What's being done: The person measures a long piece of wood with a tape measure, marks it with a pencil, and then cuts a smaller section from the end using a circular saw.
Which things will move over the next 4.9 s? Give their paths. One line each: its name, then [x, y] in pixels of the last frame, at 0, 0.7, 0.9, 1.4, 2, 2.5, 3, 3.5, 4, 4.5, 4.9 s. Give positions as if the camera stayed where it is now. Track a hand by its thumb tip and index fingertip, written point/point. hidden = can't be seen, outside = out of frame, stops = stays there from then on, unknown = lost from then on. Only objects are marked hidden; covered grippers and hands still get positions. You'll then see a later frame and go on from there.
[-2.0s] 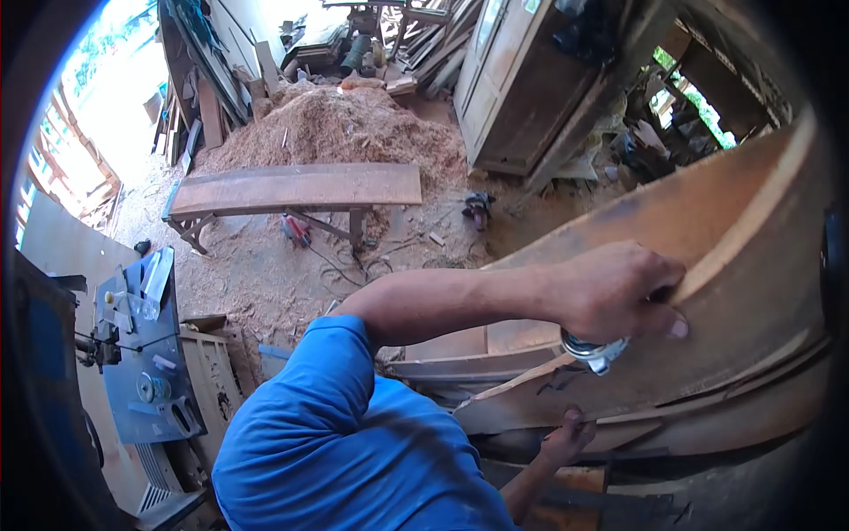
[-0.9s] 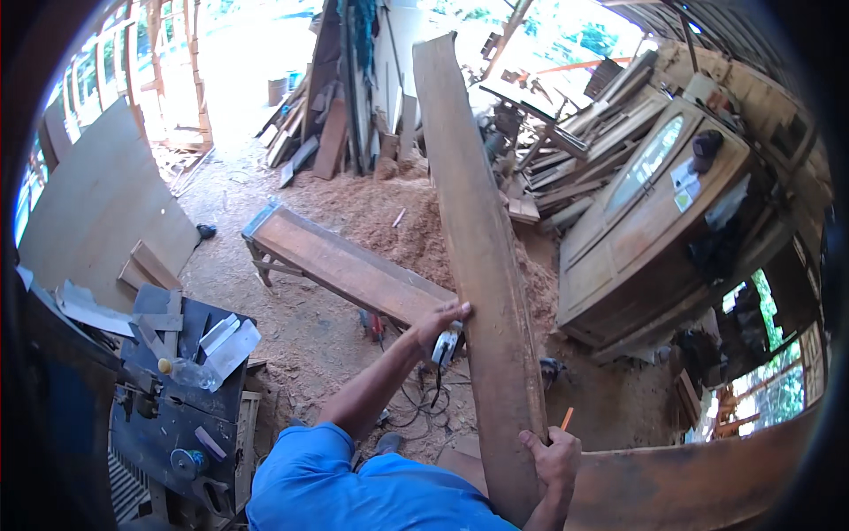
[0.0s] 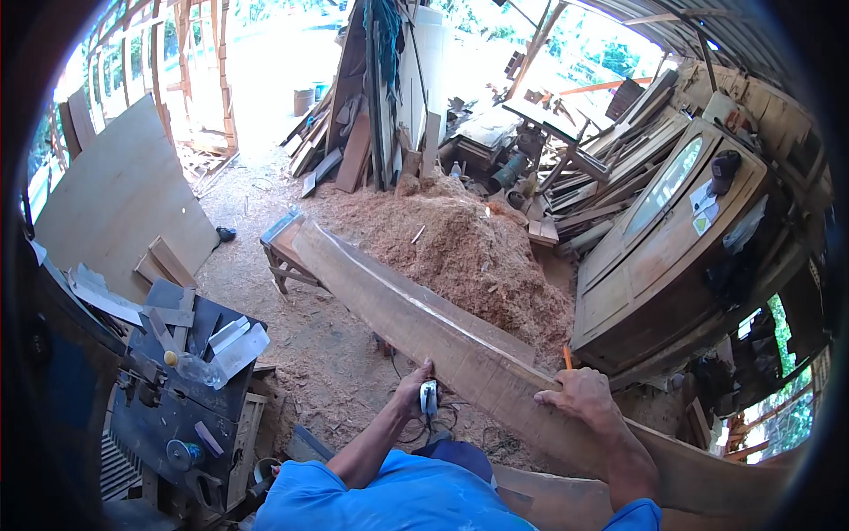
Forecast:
long wooden plank: [497, 392] [484, 367] [476, 370] [444, 380] [418, 380] [408, 351] [445, 360] stops
tape measure: [428, 397] [434, 362] [450, 362] [441, 364] [416, 361] [419, 379] [461, 402] [482, 397] [511, 412] [511, 415] [472, 420]
orange pencil: [568, 357] [543, 302] [551, 307] [523, 339] [490, 338] [473, 329] [480, 393] [499, 384] [558, 407] [615, 397] [591, 369]
left hand: [426, 360]/[437, 371] [425, 332]/[438, 337] [442, 334]/[453, 340] [436, 343]/[443, 351] [411, 340]/[411, 353] [433, 363]/[415, 359] [472, 408]/[466, 388] [485, 408]/[487, 398] [534, 416]/[526, 412] [535, 414]/[530, 409] [485, 413]/[478, 412]
right hand: [536, 400]/[563, 389] [530, 334]/[543, 329] [541, 334]/[549, 332] [510, 353]/[518, 355] [475, 352]/[481, 350] [463, 339]/[460, 335] [466, 402]/[462, 403] [491, 401]/[483, 398] [553, 421]/[551, 423] [610, 408]/[611, 408] [582, 383]/[584, 387]

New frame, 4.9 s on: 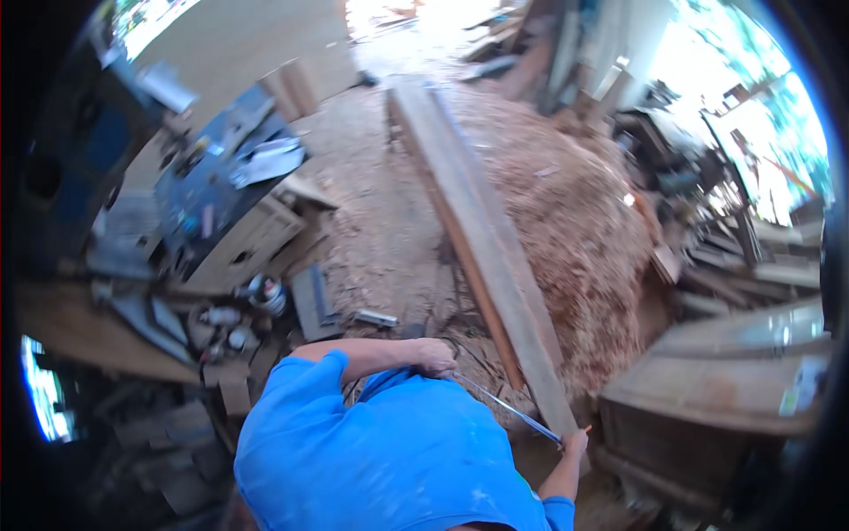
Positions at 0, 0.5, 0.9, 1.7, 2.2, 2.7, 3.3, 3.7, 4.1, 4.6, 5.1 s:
tape measure: [440, 370] [354, 367] [353, 394] [338, 366] [393, 399] [399, 394] [397, 388] [397, 388] [452, 369] [494, 360] [530, 352]
orange pencil: [586, 430] [554, 377] [521, 327] [482, 439] [559, 427] [554, 435] [551, 430] [540, 431] [525, 406] [553, 441] [563, 445]
left hand: [445, 373]/[443, 367] [369, 358]/[368, 364] [363, 384]/[366, 385] [356, 353]/[350, 362] [408, 380]/[403, 389] [411, 375]/[408, 383] [413, 370]/[408, 377] [418, 374]/[409, 380] [476, 375]/[463, 373] [511, 372]/[503, 365] [529, 357]/[520, 348]
right hand: [566, 434]/[565, 439] [519, 381]/[519, 381] [511, 345]/[503, 341] [479, 441]/[482, 437] [557, 434]/[557, 428] [553, 442]/[556, 434] [549, 437]/[554, 430] [537, 439]/[538, 439] [516, 408]/[518, 403] [546, 435]/[548, 433] [556, 439]/[559, 438]

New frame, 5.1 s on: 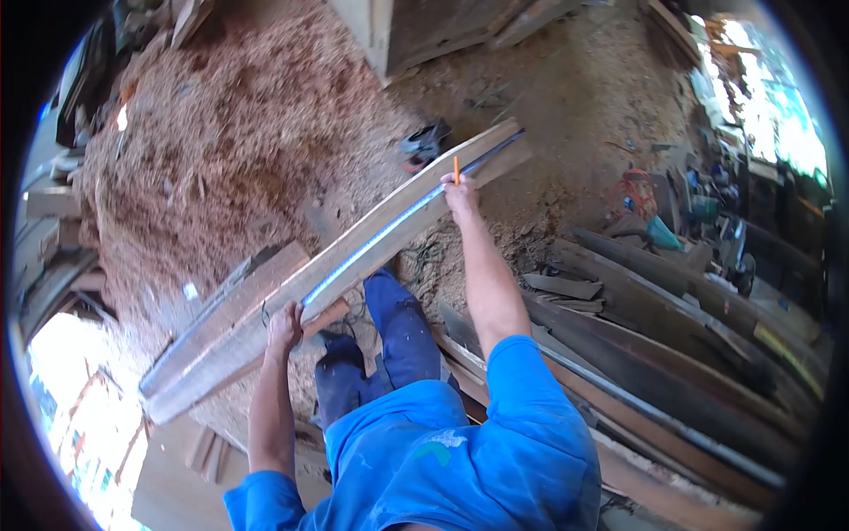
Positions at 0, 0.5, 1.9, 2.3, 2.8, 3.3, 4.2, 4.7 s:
tape measure: [289, 327] [292, 316] [291, 308] [309, 296] [316, 290] [320, 317] [307, 424] [312, 417]
orange pencil: [456, 170] [424, 229] [344, 281] [343, 274] [353, 268] [289, 362] [229, 471] [265, 517]
left hand: [300, 304]/[294, 312] [303, 295]/[300, 303] [302, 290]/[302, 293] [312, 290]/[314, 290] [322, 283]/[323, 284] [324, 305]/[329, 308] [287, 418]/[299, 417] [299, 414]/[304, 411]
right hand: [443, 185]/[442, 181] [423, 244]/[424, 245] [355, 297]/[351, 277] [352, 292]/[343, 275] [360, 279]/[353, 264] [338, 284]/[342, 275] [227, 472]/[229, 470] [258, 513]/[261, 517]

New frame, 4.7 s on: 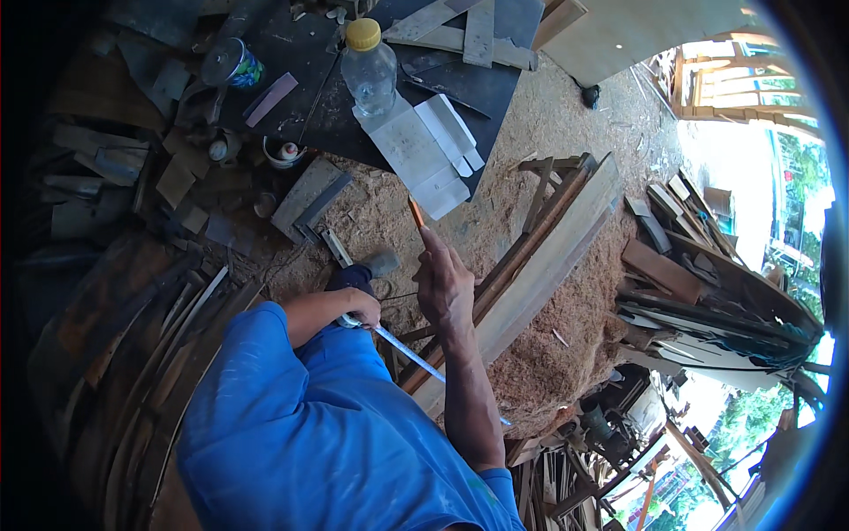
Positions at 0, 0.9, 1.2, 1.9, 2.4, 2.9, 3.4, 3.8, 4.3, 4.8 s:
tape measure: [350, 319] [350, 325] [350, 325] [388, 331] [399, 403] [386, 417] [395, 404] [388, 414] stops
orange pencil: [417, 214] [420, 166] [426, 166] [430, 418] [346, 440] [325, 435] [330, 430] [337, 427] [360, 438] [379, 444]
left hand: [366, 332]/[362, 329] [374, 337]/[361, 337] [373, 337]/[362, 338] [404, 356]/[393, 345] [396, 420]/[394, 408] [384, 433]/[381, 422] [394, 420]/[393, 408] [388, 429]/[386, 419] [391, 427]/[391, 416] [393, 429]/[393, 418]
right hand: [431, 257]/[427, 228] [432, 203]/[432, 181] [436, 209]/[437, 185] [421, 431]/[426, 425] [337, 446]/[339, 440] [319, 441]/[319, 435] [324, 436]/[326, 430] [329, 432]/[332, 429] [352, 441]/[356, 440] [370, 446]/[372, 445]

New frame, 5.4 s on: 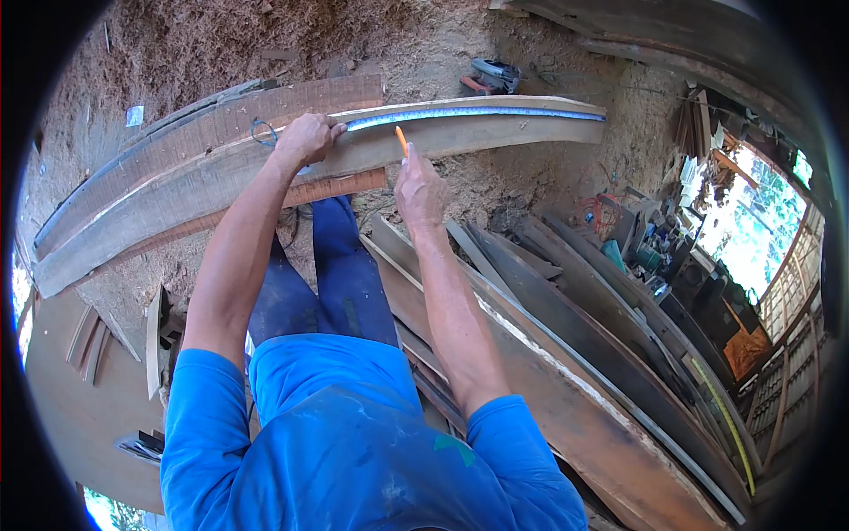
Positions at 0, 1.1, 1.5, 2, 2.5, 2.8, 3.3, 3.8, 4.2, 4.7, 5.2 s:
tape measure: [308, 157] [307, 160] [297, 137] [267, 157] [156, 267] [104, 283] [111, 246] [116, 244] [116, 244] [106, 248] [86, 257]
orange pencil: [402, 139] [398, 137] [395, 126] [392, 122] [387, 265] [348, 274] [246, 278] [146, 227] [143, 220] [142, 211] [142, 201]
left hand: [344, 126]/[332, 130] [343, 126]/[330, 131] [349, 101]/[335, 111] [320, 115]/[304, 136] [177, 222]/[170, 243] [116, 247]/[113, 263] [123, 216]/[123, 222] [125, 215]/[127, 215] [124, 215]/[127, 216] [116, 215]/[118, 222] [91, 219]/[94, 234]
right hand: [405, 162]/[412, 146] [400, 160]/[408, 143] [400, 156]/[405, 136] [402, 153]/[405, 138] [393, 280]/[397, 267] [351, 287]/[355, 279] [250, 300]/[255, 286] [153, 251]/[153, 228] [148, 246]/[150, 223] [148, 240]/[148, 216] [151, 234]/[150, 214]

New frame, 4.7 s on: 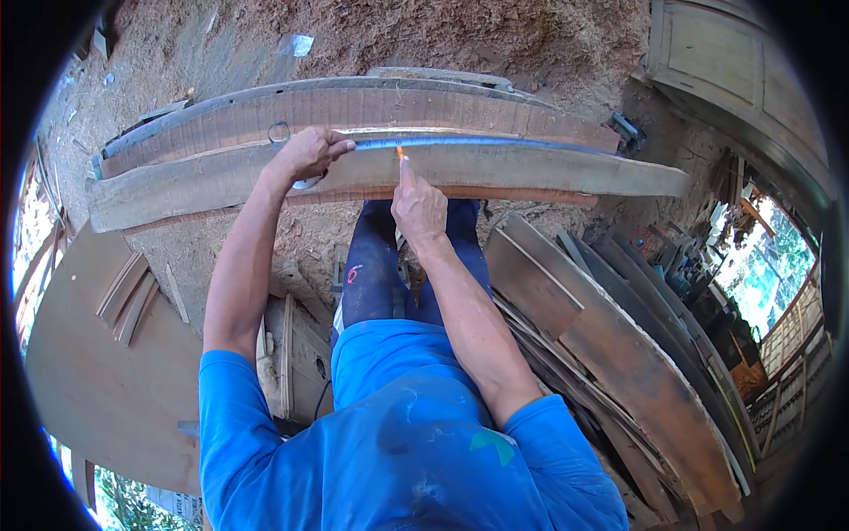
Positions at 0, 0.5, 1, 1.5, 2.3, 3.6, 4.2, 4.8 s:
tape measure: [306, 178] [275, 179] [302, 255] [327, 330] [211, 294] [110, 236] [114, 188] [137, 171]
orange pencil: [401, 154] [400, 143] [454, 222] [508, 236] [457, 224] [221, 241] [245, 285] [226, 310]
left hand: [353, 143]/[336, 153] [321, 132]/[302, 153] [326, 211]/[317, 233] [343, 292]/[339, 306] [218, 262]/[220, 276] [109, 228]/[102, 234] [134, 181]/[123, 186] [157, 169]/[147, 169]
right hand: [402, 187]/[410, 162] [405, 182]/[410, 161] [460, 242]/[462, 219] [514, 254]/[512, 227] [471, 239]/[462, 224] [214, 255]/[219, 250] [226, 291]/[230, 286] [210, 311]/[212, 304]

